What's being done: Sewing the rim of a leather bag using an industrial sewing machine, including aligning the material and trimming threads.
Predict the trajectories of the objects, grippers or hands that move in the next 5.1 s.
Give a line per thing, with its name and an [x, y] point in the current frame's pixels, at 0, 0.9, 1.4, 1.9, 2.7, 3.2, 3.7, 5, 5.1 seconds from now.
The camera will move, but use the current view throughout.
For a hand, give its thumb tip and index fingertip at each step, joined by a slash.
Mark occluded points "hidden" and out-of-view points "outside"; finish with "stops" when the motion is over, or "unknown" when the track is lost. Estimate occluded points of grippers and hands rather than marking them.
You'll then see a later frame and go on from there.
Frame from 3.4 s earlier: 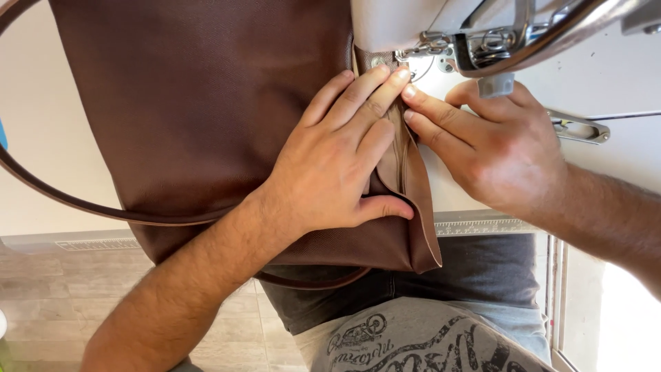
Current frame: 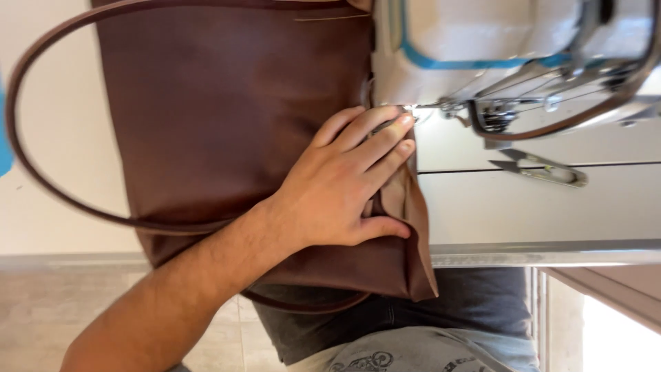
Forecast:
brown leather tote bag: [253, 129] [257, 135] [249, 131] [277, 152] [250, 144] [240, 148] [231, 153] [243, 142] [245, 142]
metal thread snips: [542, 168] [542, 168] [528, 166] [581, 104] [571, 95] [571, 95] [571, 95] hidden hidden
left hand: [415, 232]/[409, 136] [417, 237]/[414, 146] [413, 235]/[412, 145] [419, 235]/[423, 152] [405, 234]/[400, 153] [385, 310]/[394, 212] [379, 266]/[368, 273] [413, 279]/[383, 197] [414, 272]/[385, 195]

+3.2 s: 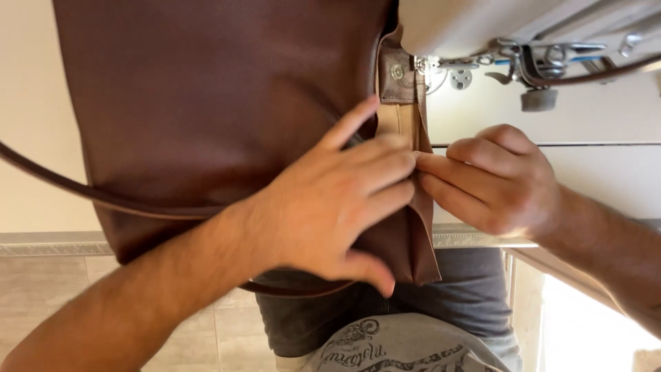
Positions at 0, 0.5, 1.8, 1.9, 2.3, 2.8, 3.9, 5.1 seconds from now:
brown leather tote bag: [238, 109] [229, 111] [243, 100] [247, 98] [255, 88] [255, 87] [252, 82] [248, 75]
left hand: [398, 295]/[408, 190] [392, 248]/[379, 255] [432, 261]/[396, 174] [436, 253]/[401, 170] [446, 233]/[401, 148] [444, 236]/[403, 146] [442, 234]/[393, 153] [435, 222]/[393, 135]
right hand: [417, 172]/[421, 171] [425, 159]/[428, 165] [456, 137]/[427, 126] [454, 137]/[427, 127] [453, 142]/[437, 131] [456, 144]/[438, 129] [457, 131]/[431, 105] [455, 131]/[431, 98]

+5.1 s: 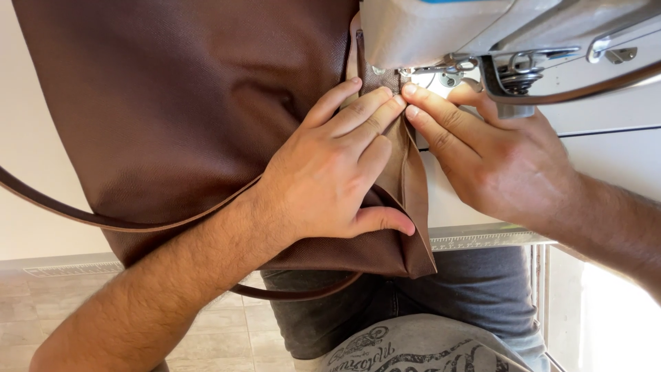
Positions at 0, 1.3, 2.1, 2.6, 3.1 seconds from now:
brown leather tote bag: [222, 103] [220, 99] [235, 137] [253, 161] [239, 163]
left hand: [421, 235]/[377, 145] [412, 225]/[376, 133] [409, 84]/[396, 72] [436, 85]/[384, 71] [407, 156]/[420, 157]
right hand: [439, 138]/[413, 105] [433, 134]/[417, 109] [466, 155]/[443, 129] [466, 160]/[445, 136] [432, 121]/[420, 93]

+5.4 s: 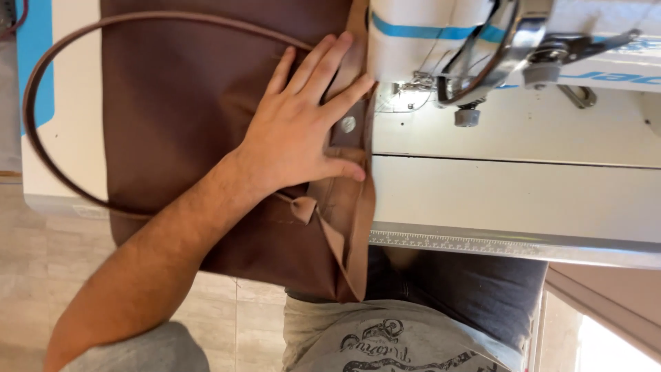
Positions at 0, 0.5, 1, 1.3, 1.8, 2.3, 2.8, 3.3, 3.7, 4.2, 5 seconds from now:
brown leather tote bag: [232, 129] [185, 166] [184, 176] [187, 170] [197, 170] [198, 162] [201, 167] [215, 146] [222, 154] [219, 180] [244, 169]
metal thread snips: [573, 91] [573, 91] [545, 87] [404, 174] [337, 160] [398, 207] [366, 218] [333, 192] [329, 198] [355, 235] [369, 199]
left hand: [362, 185]/[371, 78] [320, 215]/[315, 119] [318, 140]/[330, 144] [316, 122]/[315, 141] [313, 122]/[314, 144] [307, 112]/[318, 126] [299, 118]/[287, 150] [294, 152]/[282, 169] [293, 162]/[281, 176] [251, 179]/[258, 187] [302, 181]/[299, 183]

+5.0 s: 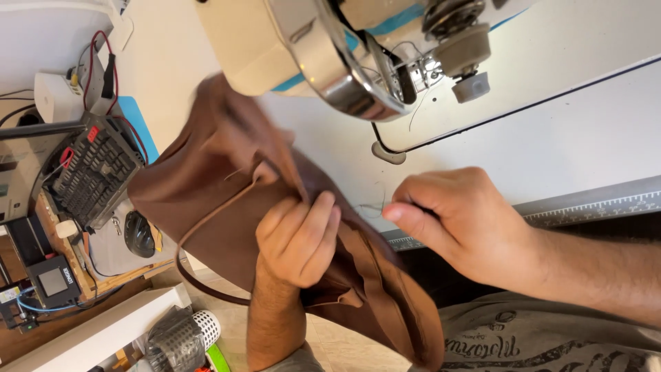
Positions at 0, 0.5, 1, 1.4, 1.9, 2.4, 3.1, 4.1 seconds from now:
brown leather tote bag: [274, 227] [256, 253] [262, 251] [261, 246] [247, 190] [236, 213] [231, 211] [238, 230]
metal thread snips: [411, 205] [379, 251] [363, 255] [505, 171] outside outside stops
left hand: [332, 215]/[334, 215] [303, 270]/[311, 267] [316, 273]/[323, 268] [321, 254]/[317, 248] [320, 107]/[307, 120] [303, 100]/[316, 93] [302, 94]/[317, 90] [501, 270]/[503, 228]
right hand: [389, 210]/[410, 219] [371, 264]/[383, 249] [352, 271]/[367, 252] [495, 187]/[488, 172] outside [468, 79]/[489, 70] [460, 192]/[463, 197] [532, 255]/[532, 246]

